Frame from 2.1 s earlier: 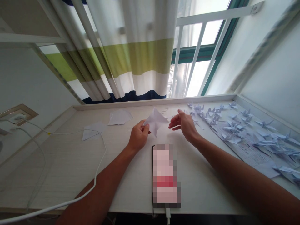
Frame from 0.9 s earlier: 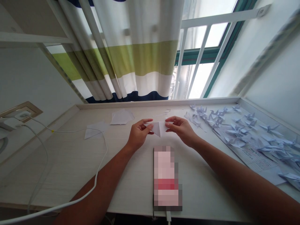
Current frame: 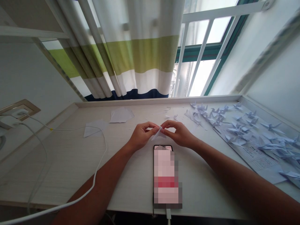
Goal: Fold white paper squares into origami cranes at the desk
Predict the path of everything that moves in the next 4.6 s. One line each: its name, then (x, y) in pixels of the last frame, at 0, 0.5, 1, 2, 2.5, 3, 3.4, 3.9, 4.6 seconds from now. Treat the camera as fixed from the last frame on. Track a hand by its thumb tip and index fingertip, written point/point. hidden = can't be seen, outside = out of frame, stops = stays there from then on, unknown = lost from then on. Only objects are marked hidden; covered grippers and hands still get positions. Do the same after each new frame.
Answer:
white origami paper: (159, 133) (160, 130) (161, 134) (162, 134) (163, 135) (160, 130) (158, 125) (160, 128) (160, 129)
left hand: (160, 128)/(160, 129) (162, 132)/(161, 131) (161, 130)/(163, 131) (163, 130)/(161, 134) (162, 130)/(161, 137) (159, 125)/(158, 129) (155, 124)/(154, 121) (162, 129)/(158, 127) (159, 130)/(158, 130)
right hand: (160, 130)/(160, 131) (160, 130)/(161, 129) (159, 128)/(160, 130) (159, 129)/(165, 136) (161, 126)/(167, 135) (161, 125)/(164, 133) (161, 124)/(163, 129) (161, 126)/(161, 128) (160, 129)/(161, 126)

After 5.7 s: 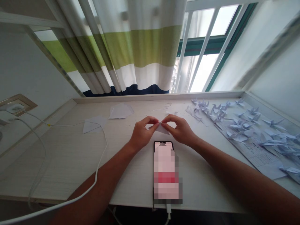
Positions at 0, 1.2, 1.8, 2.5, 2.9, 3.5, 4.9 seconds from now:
white origami paper: (160, 128) (161, 125) (161, 124) stops
left hand: (159, 123)/(159, 123) (160, 123)/(159, 124) (161, 124)/(162, 123) (158, 121)/(155, 111) (157, 119)/(152, 110) (158, 123)/(153, 112) (160, 123)/(160, 121)
right hand: (161, 123)/(162, 125) (163, 119)/(161, 126) (163, 121)/(162, 121) (165, 119)/(163, 116) (166, 123)/(161, 116) (165, 119)/(166, 121) (161, 122)/(159, 120)

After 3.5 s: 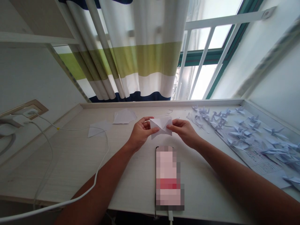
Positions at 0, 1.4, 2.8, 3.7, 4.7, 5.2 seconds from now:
white origami paper: (161, 127) (162, 128) (163, 127) (166, 131) (170, 131) (171, 132)
left hand: (160, 129)/(155, 119) (162, 129)/(162, 127) (162, 124)/(164, 131) (164, 127)/(161, 129) (167, 132)/(166, 134) (170, 133)/(168, 134)
right hand: (167, 126)/(167, 127) (163, 128)/(161, 126) (166, 125)/(165, 130) (167, 126)/(168, 126) (169, 126)/(170, 127) (168, 129)/(168, 132)

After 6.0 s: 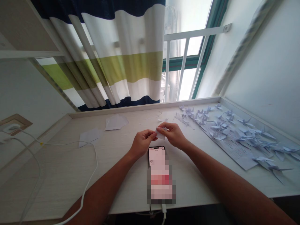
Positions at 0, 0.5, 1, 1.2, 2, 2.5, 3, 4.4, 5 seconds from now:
white origami paper: (159, 133) (159, 134) (158, 131) (159, 132) (158, 133) (157, 134) (153, 130) (157, 133) (156, 133)
left hand: (158, 133)/(158, 135) (158, 133)/(158, 135) (157, 132)/(154, 126) (158, 132)/(157, 131) (162, 136)/(163, 139) (155, 128)/(161, 137) (152, 127)/(156, 131) (160, 136)/(161, 132) (158, 137)/(159, 132)
right hand: (156, 128)/(157, 131) (155, 127)/(156, 130) (156, 127)/(156, 125) (155, 128)/(156, 127) (156, 126)/(158, 135) (156, 127)/(163, 138) (160, 127)/(156, 124) (156, 132)/(158, 132) (159, 137)/(158, 136)

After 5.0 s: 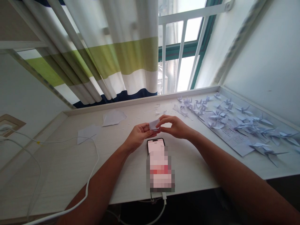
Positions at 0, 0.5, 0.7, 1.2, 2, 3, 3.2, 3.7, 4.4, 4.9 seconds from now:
left hand: (157, 130)/(158, 125) (155, 125)/(158, 125) (152, 122)/(155, 121) (152, 123)/(159, 126) (156, 127)/(159, 130) (158, 129)/(161, 129) (159, 130)/(161, 129) (158, 129)/(160, 129) (156, 126)/(160, 127) (156, 126)/(159, 126)
right hand: (157, 130)/(156, 129) (157, 129)/(152, 124) (159, 126)/(154, 118) (156, 126)/(154, 117) (158, 129)/(153, 128) (156, 127)/(159, 128) (156, 127)/(158, 128) (156, 127)/(158, 125) (157, 128)/(156, 120) (155, 125)/(157, 123)

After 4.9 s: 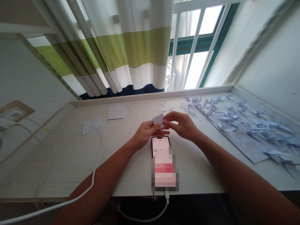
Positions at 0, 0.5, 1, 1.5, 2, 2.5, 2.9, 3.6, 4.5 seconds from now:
white origami paper: (158, 121) (158, 120) (160, 121) (159, 121) (162, 128) (165, 130) (167, 131) (163, 126) (162, 125)
left hand: (163, 123)/(166, 124) (163, 121)/(165, 121) (164, 124)/(168, 123) (164, 125)/(168, 124) (166, 130)/(162, 138) (165, 134)/(164, 139) (167, 132)/(166, 139) (166, 127)/(168, 131) (164, 124)/(167, 125)
right hand: (162, 122)/(164, 120) (163, 121)/(162, 118) (163, 121)/(165, 125) (162, 121)/(164, 125) (161, 126)/(156, 119) (165, 126)/(165, 130) (164, 125)/(163, 125) (161, 122)/(163, 124) (164, 118)/(162, 117)

